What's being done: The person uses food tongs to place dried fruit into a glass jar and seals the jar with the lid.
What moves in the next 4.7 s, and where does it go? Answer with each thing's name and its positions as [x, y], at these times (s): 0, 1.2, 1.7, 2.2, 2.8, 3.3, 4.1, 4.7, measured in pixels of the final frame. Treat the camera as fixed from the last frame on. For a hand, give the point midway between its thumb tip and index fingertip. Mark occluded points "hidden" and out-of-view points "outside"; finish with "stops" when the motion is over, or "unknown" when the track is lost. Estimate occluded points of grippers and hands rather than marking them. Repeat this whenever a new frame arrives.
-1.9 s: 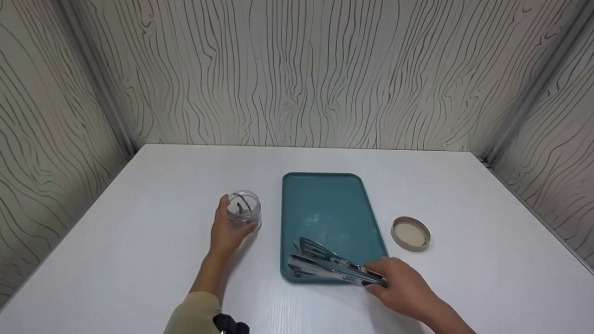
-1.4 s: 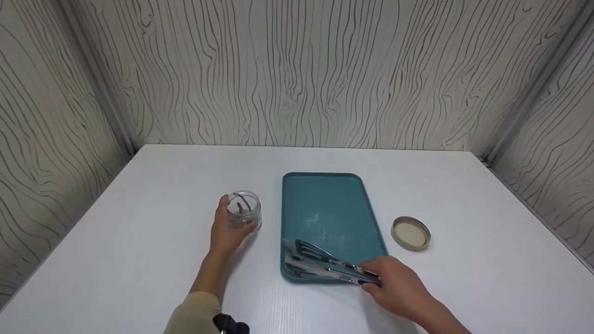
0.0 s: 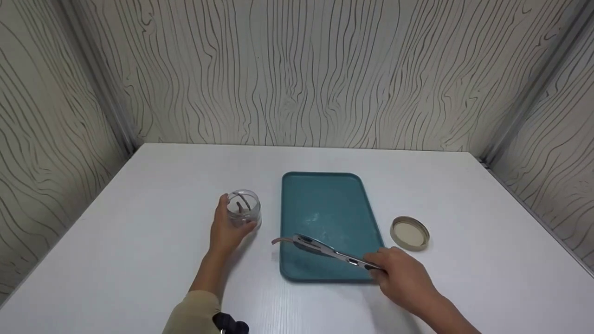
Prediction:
metal food tongs: [340, 255] [302, 197] [290, 206] [289, 207] [286, 207] [284, 207] [279, 201] [328, 183]
dried fruit strip: [286, 239] [249, 179] [242, 192] [241, 196] [244, 197] [246, 200] stops
right hand: [373, 277] [331, 217] [315, 224] [314, 226] [310, 227] [303, 225] [303, 222] [352, 206]

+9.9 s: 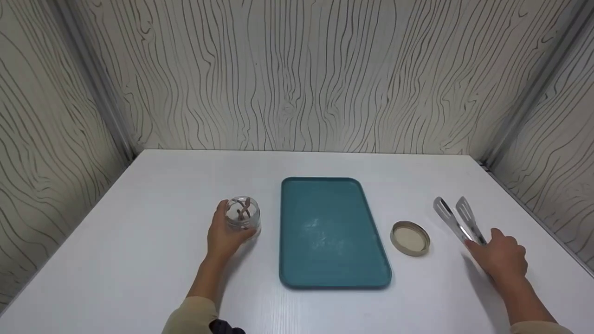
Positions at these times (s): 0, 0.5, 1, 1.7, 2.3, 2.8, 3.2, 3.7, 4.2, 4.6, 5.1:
clear glass jar: [243, 215] [255, 211] [276, 211] [298, 231] [322, 246] [326, 241] [329, 238] [331, 232] [331, 232] [330, 235] [327, 234]
beige jar lid: [409, 238] [409, 238] [409, 238] [403, 235] [402, 235] [403, 216] [400, 183] [373, 174] [338, 198] [333, 206] [332, 210]
left hand: [249, 222] [262, 217] [282, 219] [307, 234] [331, 249] [335, 244] [338, 240] [341, 234] [341, 229] [338, 226] [336, 223]
right hand: [485, 244] [467, 220] [421, 221] [406, 238] [405, 239] [403, 218] [399, 186] [380, 177] [352, 213] [340, 216] [338, 216]

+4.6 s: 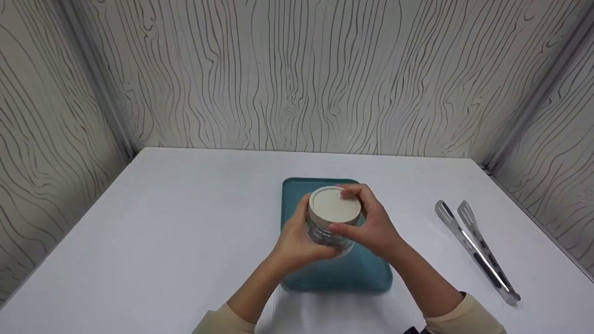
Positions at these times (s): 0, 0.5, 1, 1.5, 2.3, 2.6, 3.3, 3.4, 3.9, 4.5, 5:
beige jar lid: [334, 208] [333, 212] [332, 213] [329, 213] [337, 221] stops
right hand: [342, 218] [339, 218] [339, 218] [348, 230] [339, 229] [335, 225] [342, 228] [342, 231] [344, 235] [337, 228] [343, 216]

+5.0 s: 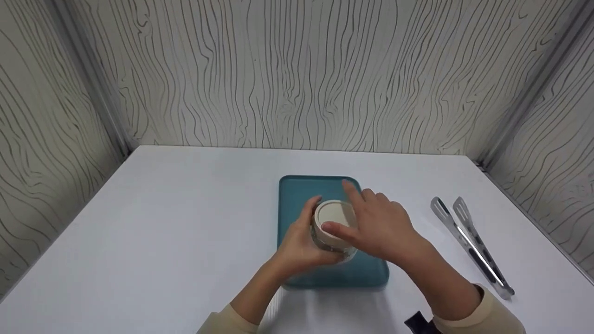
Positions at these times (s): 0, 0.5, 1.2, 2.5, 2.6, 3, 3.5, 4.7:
clear glass jar: [333, 244] [333, 247] [329, 245] [326, 242] [325, 241] [315, 233] [287, 221] [256, 227]
beige jar lid: [335, 221] [338, 230] [334, 224] [330, 222] [330, 220] [319, 211] [287, 202] [252, 213]
left hand: [342, 232] [345, 234] [343, 232] [337, 231] [336, 229] [322, 221] [293, 212] [260, 224]
right hand: [340, 213] [340, 236] [335, 231] [333, 225] [332, 224] [337, 215] [367, 206] unknown

